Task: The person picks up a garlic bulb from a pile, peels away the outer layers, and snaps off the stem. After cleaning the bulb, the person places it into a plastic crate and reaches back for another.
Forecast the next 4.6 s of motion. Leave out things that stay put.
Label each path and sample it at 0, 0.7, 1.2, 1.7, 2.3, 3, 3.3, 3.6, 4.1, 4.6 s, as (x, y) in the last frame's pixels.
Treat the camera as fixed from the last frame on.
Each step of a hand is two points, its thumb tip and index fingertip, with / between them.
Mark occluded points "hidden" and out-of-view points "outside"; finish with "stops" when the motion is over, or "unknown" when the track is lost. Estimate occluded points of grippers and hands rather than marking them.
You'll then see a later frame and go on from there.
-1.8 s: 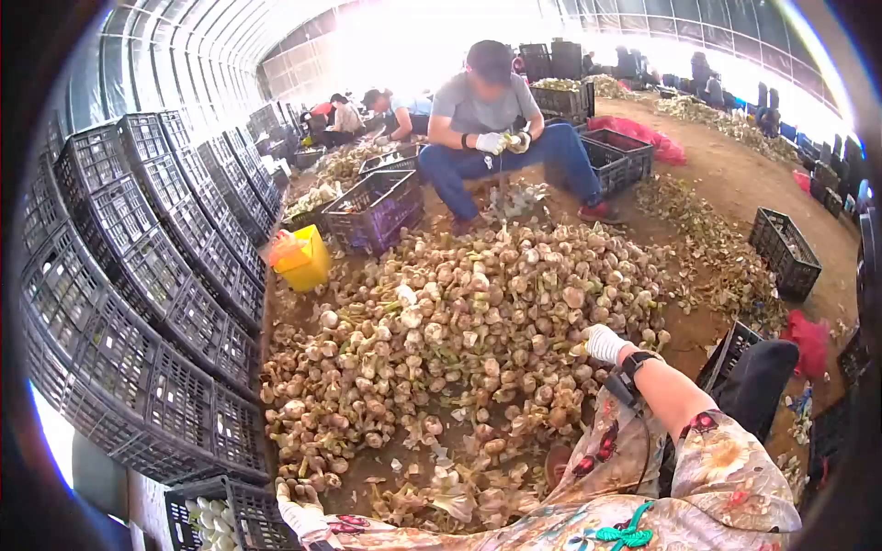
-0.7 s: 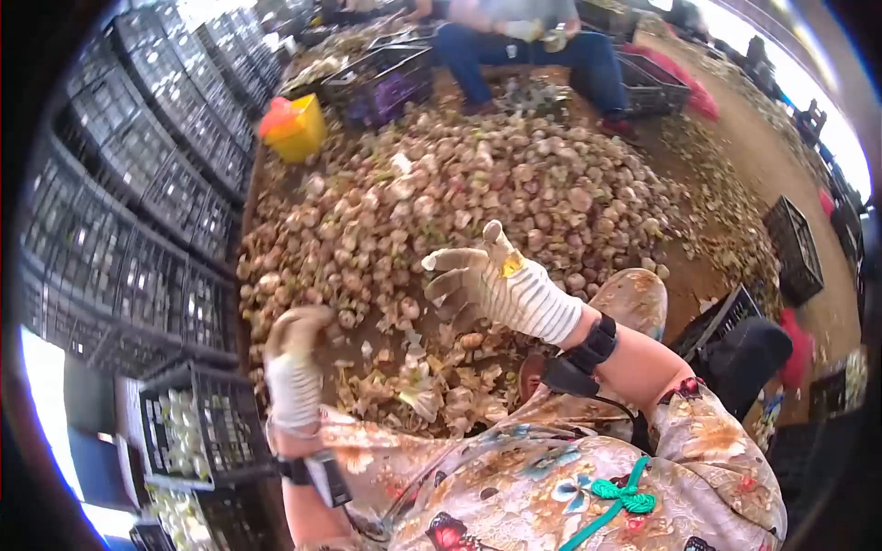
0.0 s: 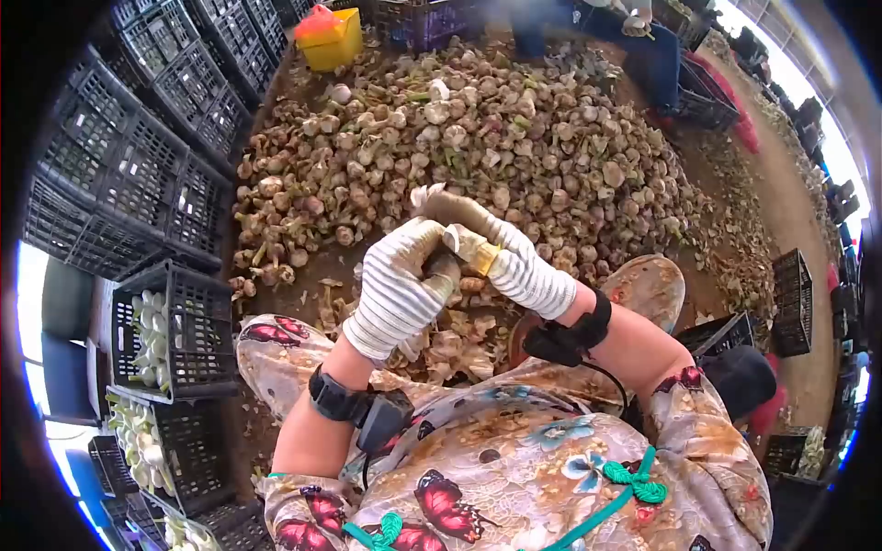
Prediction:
garlic bulb with green stem: hidden hidden (399, 221) (392, 276) (402, 302) (347, 283) (342, 290) (363, 290) (365, 286) (343, 298)
left hand: (450, 259)/(454, 247) (365, 275)/(352, 248) (373, 261)/(361, 240) (408, 281)/(381, 241) (432, 317)/(371, 261) (327, 285)/(352, 271) (337, 298)/(338, 269) (360, 295)/(358, 268) (352, 299)/(356, 262) (326, 289)/(327, 277)
right hand: (458, 232)/(430, 200) (465, 260)/(462, 247) (420, 219)/(412, 222) (403, 253)/(392, 248) (420, 276)/(414, 268) (411, 278)/(391, 260) (402, 284)/(400, 269) (381, 267)/(383, 264) (396, 272)/(400, 275) (376, 314)/(380, 303)

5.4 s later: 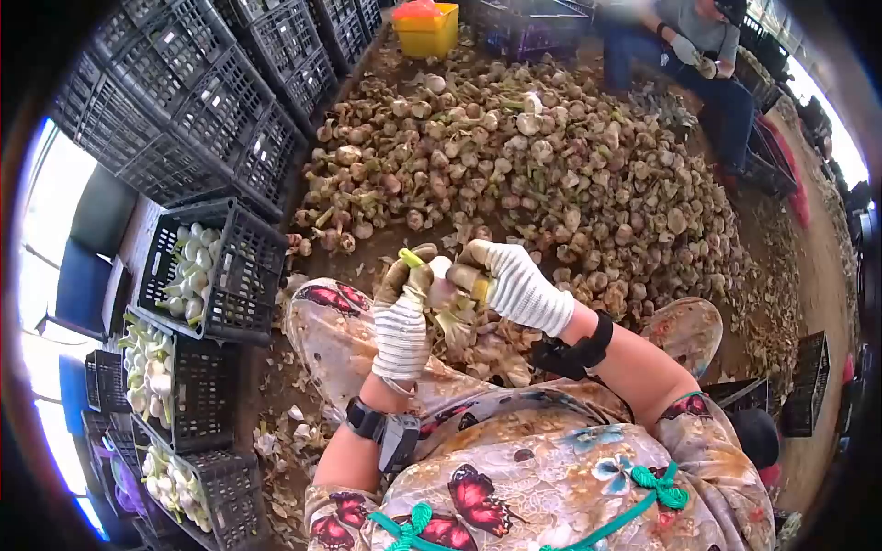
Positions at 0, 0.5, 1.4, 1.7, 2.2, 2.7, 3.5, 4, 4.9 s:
left hand: (419, 266)/(429, 251) (388, 255)/(407, 245) (227, 223)/(247, 199) (485, 218)/outside (673, 234)/(780, 80) unknown
right hand: (449, 276)/(456, 269) (493, 284)/(494, 279) (542, 263)/(543, 256) (548, 264)/(550, 262) (547, 285)/(550, 275) (557, 298)/(552, 290) (545, 291)/(546, 286) (527, 294)/(524, 287) (511, 260)/(502, 262)

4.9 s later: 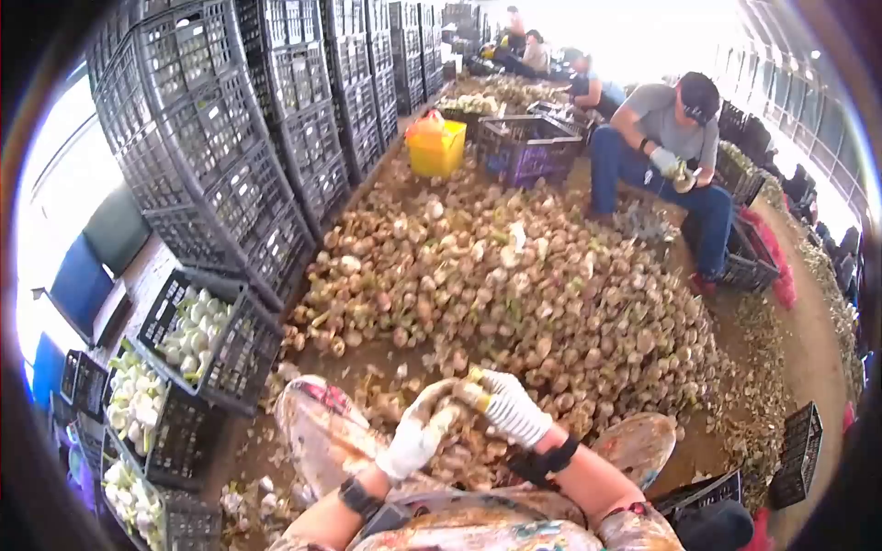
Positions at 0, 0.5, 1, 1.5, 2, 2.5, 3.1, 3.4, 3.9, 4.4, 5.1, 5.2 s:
garlic bulb with green stem: (456, 401) (459, 409) (433, 388) (425, 382) (438, 393) (436, 391) (438, 393) (453, 410) (446, 395) (422, 386) (435, 393) (440, 399)
left hand: (452, 409)/(454, 384) (447, 401)/(462, 386) (418, 386)/(441, 372) (424, 403)/(413, 365) (433, 404)/(431, 370) (441, 407)/(431, 371) (446, 409)/(438, 376) (455, 417)/(454, 383) (436, 400)/(443, 375) (413, 390)/(420, 365) (439, 412)/(435, 373) (444, 414)/(440, 377)
right hand: (462, 390)/(456, 390) (476, 400)/(467, 397) (468, 395)/(460, 385) (465, 383)/(460, 379) (464, 384)/(459, 375) (457, 398)/(463, 386) (473, 393)/(472, 369) (465, 399)/(463, 395) (470, 387)/(462, 384) (459, 389)/(452, 384) (463, 383)/(459, 363) (459, 391)/(457, 378)

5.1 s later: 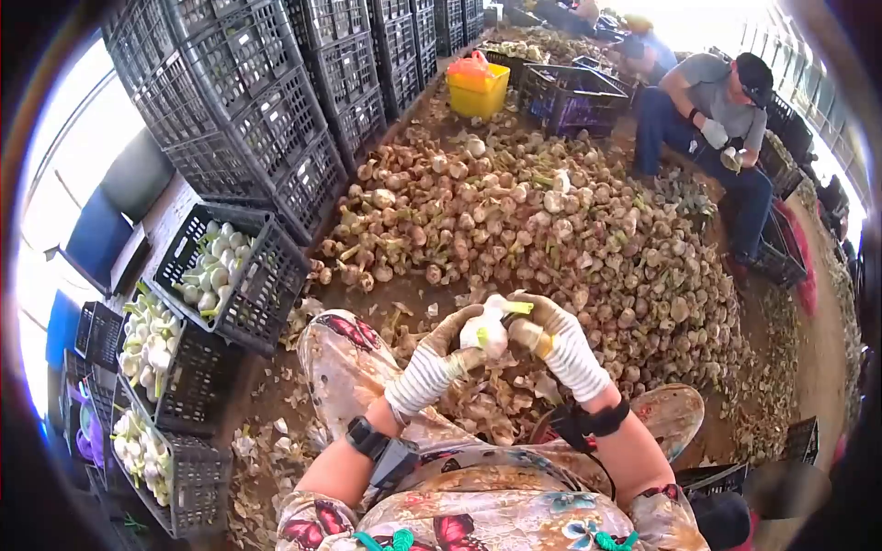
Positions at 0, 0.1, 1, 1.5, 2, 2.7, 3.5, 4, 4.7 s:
garlic bulb with green stem: (484, 333) (488, 340) (490, 346) (495, 331) (469, 325) (432, 317) (427, 335) (431, 335) hidden
left hand: (489, 355)/(484, 311) (493, 357)/(489, 315) (494, 356)/(486, 315) (489, 346)/(486, 314) (448, 315)/(460, 300) (405, 296)/(431, 297) (401, 309)/(420, 312) (405, 310)/(430, 314) (263, 267)/(271, 253)
right hand: (516, 323)/(512, 302) (512, 333)/(508, 317) (530, 322)/(534, 308) (520, 336)/(513, 329) (502, 357)/(499, 346) (498, 350)/(502, 338) (471, 354)/(467, 330) (448, 393)/(447, 381) (514, 369)/(515, 362)

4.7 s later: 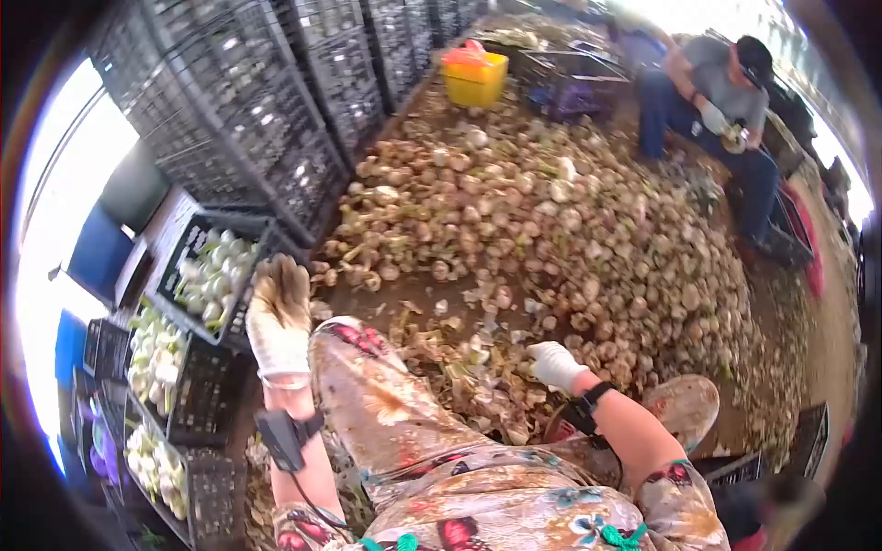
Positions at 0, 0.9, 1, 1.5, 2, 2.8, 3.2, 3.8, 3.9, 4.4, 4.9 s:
garlic bulb with green stem: hidden (566, 315) (542, 309) (490, 331) (484, 331) (489, 335) (469, 327) (484, 346) (480, 340) (454, 329) (359, 339)
left hand: (263, 279)/(270, 263) (475, 311)/(470, 300) (497, 313)/(480, 296) (503, 349)/(488, 306) (492, 336)/(475, 301) (504, 351)/(479, 309) (479, 333)/(467, 301) (485, 352)/(486, 319) (480, 342)/(476, 316) (425, 316)/(435, 301) (326, 318)/(336, 310)
right hand: (527, 366)/(528, 358) (579, 305)/(577, 297) (564, 290)/(558, 286) (510, 320)/(503, 320) (506, 336)/(501, 328) (509, 339)/(502, 325) (499, 341)/(490, 329) (507, 344)/(499, 319) (502, 341)/(500, 320) (504, 369)/(504, 353) (501, 361)/(498, 352)

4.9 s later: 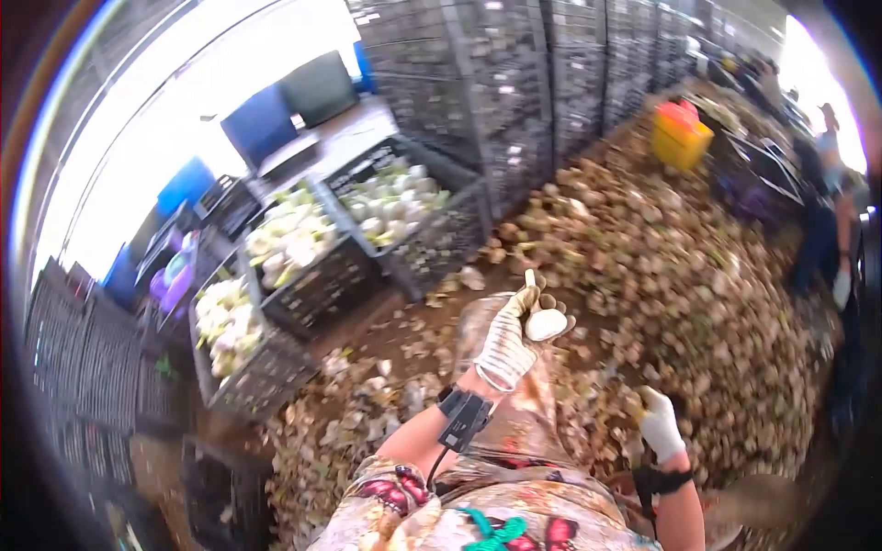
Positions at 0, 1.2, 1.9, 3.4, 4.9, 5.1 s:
garlic bulb with green stem: hidden (661, 432) (651, 354) (644, 361) (627, 371) (627, 377)
left hand: (528, 291)/(540, 289) (614, 322)/(617, 306) (655, 354)/(647, 342) (640, 374)/(639, 347) (618, 363)/(624, 352) (612, 368)/(618, 357)
right hand: (627, 403)/(627, 395) (664, 434)/(670, 425) (656, 378)/(676, 347) (665, 381)/(660, 367) (643, 381)/(649, 372) (632, 389)/(637, 385)

